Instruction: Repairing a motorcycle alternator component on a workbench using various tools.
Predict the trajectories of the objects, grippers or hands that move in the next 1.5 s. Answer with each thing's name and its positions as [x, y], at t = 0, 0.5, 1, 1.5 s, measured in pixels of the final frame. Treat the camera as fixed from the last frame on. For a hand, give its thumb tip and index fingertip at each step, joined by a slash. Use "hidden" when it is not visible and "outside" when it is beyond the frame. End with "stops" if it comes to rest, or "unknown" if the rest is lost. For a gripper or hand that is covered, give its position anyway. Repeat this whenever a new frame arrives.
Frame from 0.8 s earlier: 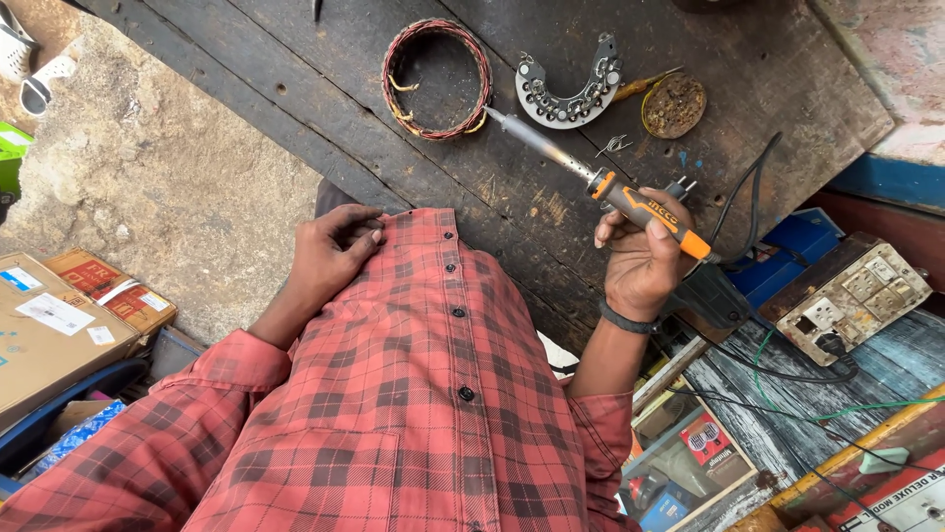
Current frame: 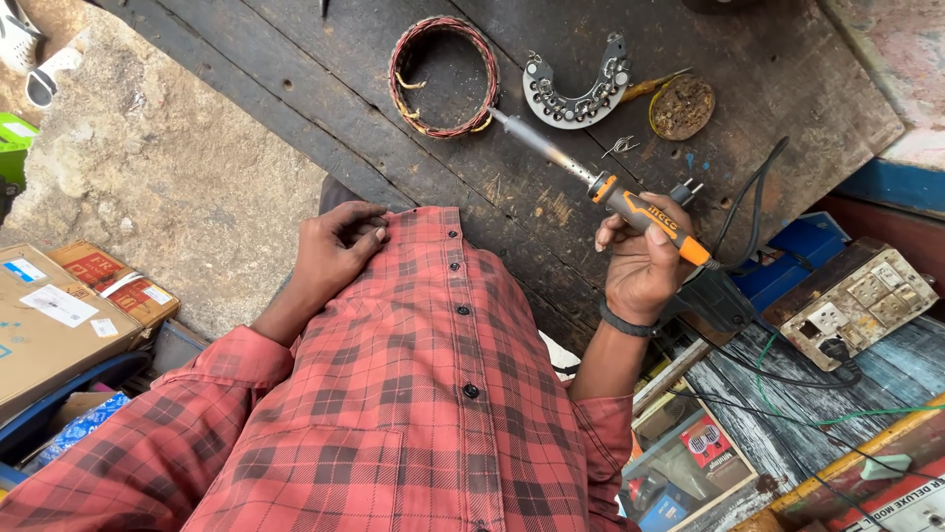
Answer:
orange and grey soldering iron: [607, 189] [631, 217] [642, 217] [623, 214]
right hand: [661, 228]/[648, 195] [730, 258]/[691, 227] [749, 245]/[691, 253] [696, 227]/[655, 234]

